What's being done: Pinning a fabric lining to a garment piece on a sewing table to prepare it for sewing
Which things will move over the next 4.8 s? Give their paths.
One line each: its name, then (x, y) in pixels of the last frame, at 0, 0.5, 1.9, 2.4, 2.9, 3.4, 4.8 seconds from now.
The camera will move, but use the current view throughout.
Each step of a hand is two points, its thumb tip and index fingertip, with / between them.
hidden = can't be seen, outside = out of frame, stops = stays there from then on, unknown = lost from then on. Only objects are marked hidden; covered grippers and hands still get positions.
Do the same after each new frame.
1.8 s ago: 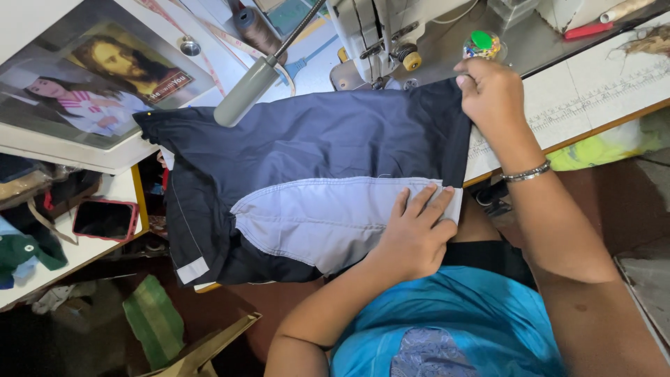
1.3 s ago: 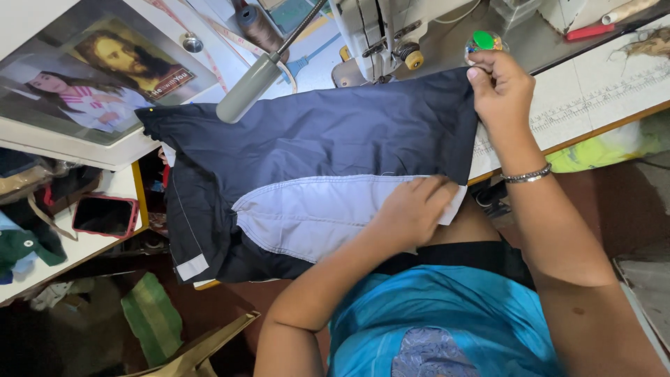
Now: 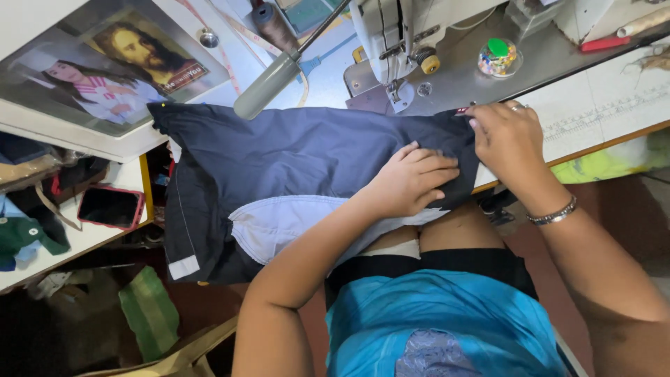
navy shirt with light grey side panel: (306, 183) (313, 180) (322, 178) (326, 183) (320, 181) (311, 177) (312, 181)
left hand: (448, 194)/(459, 172) (453, 203)/(470, 153) (443, 173)/(446, 134) (340, 135)/(324, 107) (413, 176)/(419, 140) (393, 166)/(392, 128) (391, 165)/(389, 126)
right hand: (473, 120)/(469, 112) (492, 172)/(484, 165) (452, 186)/(460, 145) (451, 186)/(462, 145) (451, 186)/(461, 146) (418, 212)/(407, 192) (515, 112)/(516, 119)

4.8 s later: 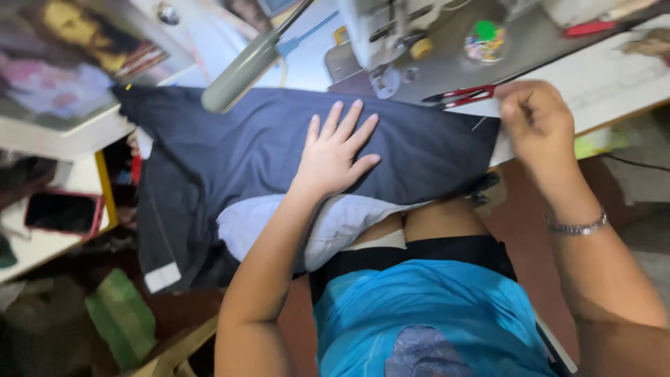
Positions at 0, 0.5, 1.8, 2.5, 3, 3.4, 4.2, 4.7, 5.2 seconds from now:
navy shirt with light grey side panel: (293, 178) (292, 176) (294, 178) (315, 184) (325, 189) (325, 185) (326, 180) (324, 183) (329, 181)
left hand: (377, 159)/(374, 118) (378, 156)/(375, 116) (378, 172)/(374, 132) (394, 174)/(385, 133) (244, 147)/(239, 123) (195, 171)/(171, 170) (158, 174)/(148, 174) (266, 159)/(267, 143) (321, 142)/(313, 111)
right hand: (507, 102)/(505, 109) outside (467, 204)/(462, 187) (497, 194)/(520, 162) (342, 199)/(331, 161) (336, 202)/(323, 166) (335, 206)/(320, 166) (335, 205)/(323, 163) (334, 208)/(330, 151)

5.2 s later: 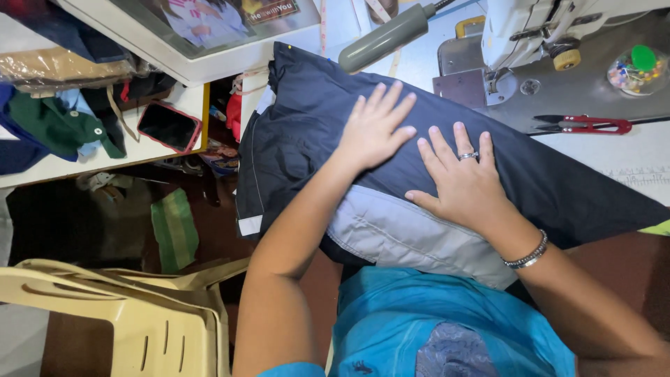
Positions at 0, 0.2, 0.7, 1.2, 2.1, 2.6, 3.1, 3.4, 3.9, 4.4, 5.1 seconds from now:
navy shirt with light grey side panel: (408, 171) (407, 177) (411, 179) (403, 180) (413, 178) (418, 182) (419, 182) (417, 179) (412, 176) (408, 173) (406, 169)
clear pin jar with green lid: (636, 70) (636, 70) (636, 70) (636, 70) (636, 70) (636, 70) (636, 70) (636, 70) (636, 70) (627, 73) (614, 78)
left hand: (413, 130)/(415, 97) (393, 104)/(384, 73) (433, 151)/(435, 115) (430, 143)/(432, 108) (428, 138)/(422, 99) (422, 144)/(422, 105) (483, 185)/(497, 142) (430, 137)/(430, 100) (501, 180)/(523, 137) stops
right hand: (407, 198)/(422, 142) (406, 198)/(420, 143) (407, 198)/(427, 143) (570, 244)/(598, 233) (574, 260)/(587, 236) (580, 278)/(656, 228) (575, 272)/(595, 228) (579, 261)/(602, 212) (606, 243)/(640, 204) (651, 74)/(644, 65) (640, 72)/(634, 73)

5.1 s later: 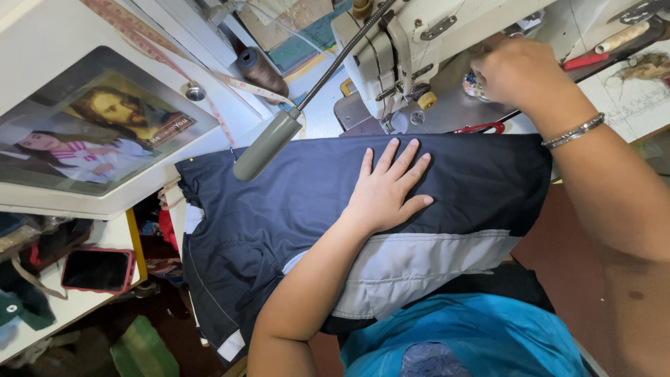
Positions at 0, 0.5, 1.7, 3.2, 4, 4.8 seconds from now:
clear pin jar with green lid: (475, 86) (472, 86) (481, 83) (486, 81) (491, 75) (479, 90)
red thread snips: (478, 129) (478, 129) (478, 129) (519, 107) (544, 86) (544, 86)
left hand: (430, 200)/(428, 156) (430, 199)/(428, 157) (431, 200)/(429, 156) (406, 176)/(409, 150) stops
right hand: (488, 80)/(485, 81) (477, 74)/(482, 80) (493, 62)/(490, 57) (538, 119)/(543, 120) (508, 75)/(505, 79) (499, 86)/(496, 82)

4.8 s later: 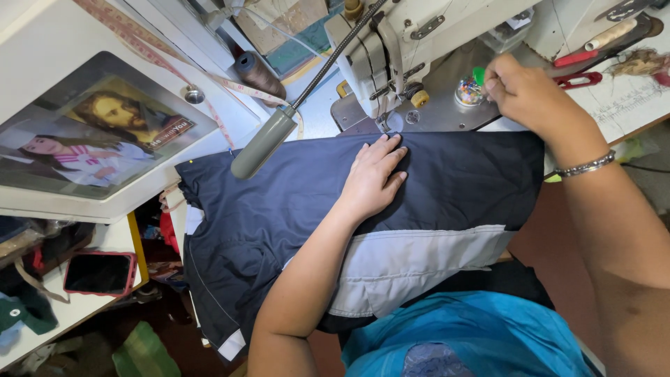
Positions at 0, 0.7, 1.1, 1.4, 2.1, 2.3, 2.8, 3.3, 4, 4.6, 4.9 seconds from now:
navy shirt with light grey side panel: (343, 220) (343, 220) (344, 221) (343, 221) (349, 223) (347, 224) (352, 218) (351, 219) (350, 216) (353, 220) (359, 220)
clear pin jar with green lid: (472, 90) (485, 84) (520, 60) stops
left hand: (403, 175)/(406, 149) (403, 175)/(405, 149) (403, 176)/(406, 149) (404, 176)/(406, 150) (436, 180)/(430, 143) (512, 181)/(520, 149) (534, 154)/(529, 155) (531, 162)/(525, 161) (522, 147)/(531, 126) (538, 139)/(538, 129) (556, 198)/(562, 193)
right hand: (492, 85)/(489, 82) (507, 84)/(503, 80) (547, 58)/(545, 54) (556, 69)/(553, 68) (529, 150)/(529, 150) (546, 144)/(546, 141) (552, 143)/(552, 138) (535, 151)/(544, 151) (511, 237)/(508, 236) (502, 264)/(500, 264) (504, 270)/(502, 270)

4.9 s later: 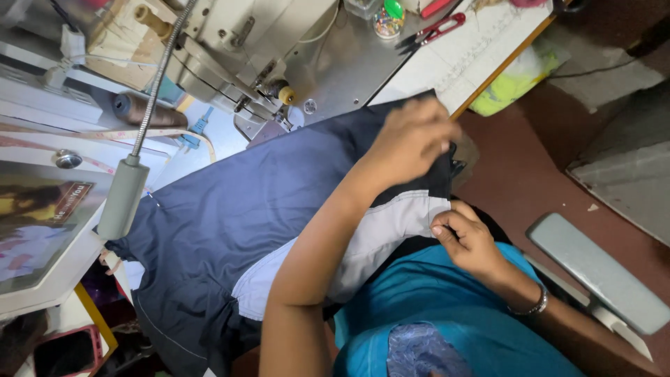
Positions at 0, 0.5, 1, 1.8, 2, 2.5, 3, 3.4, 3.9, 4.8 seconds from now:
navy shirt with light grey side panel: (283, 225) (284, 224) (283, 223) (285, 224) (284, 226) (286, 230) (285, 231) (285, 223) (285, 220) (293, 213)
straight sewing pin: hidden (423, 238) (425, 238) (425, 242) (426, 241) (446, 222) (454, 218) (447, 194) (447, 176) hidden
left hand: (449, 148)/(452, 141) (443, 186)/(445, 193) (450, 185)/(448, 191) (438, 187)/(448, 193) (440, 186)/(446, 193) (412, 107)/(412, 93) (423, 94)/(421, 89) (401, 64)/(391, 59) (389, 52)/(366, 49) (269, 194)/(248, 166)
right hand: (434, 226)/(433, 226) (431, 231)/(430, 230) (430, 233)/(431, 231) (430, 235)/(428, 234) (430, 234)/(429, 233) (427, 222)/(427, 223) (435, 218)/(432, 222) (431, 191)/(431, 197) (431, 173)/(430, 180) (441, 166)/(440, 169)

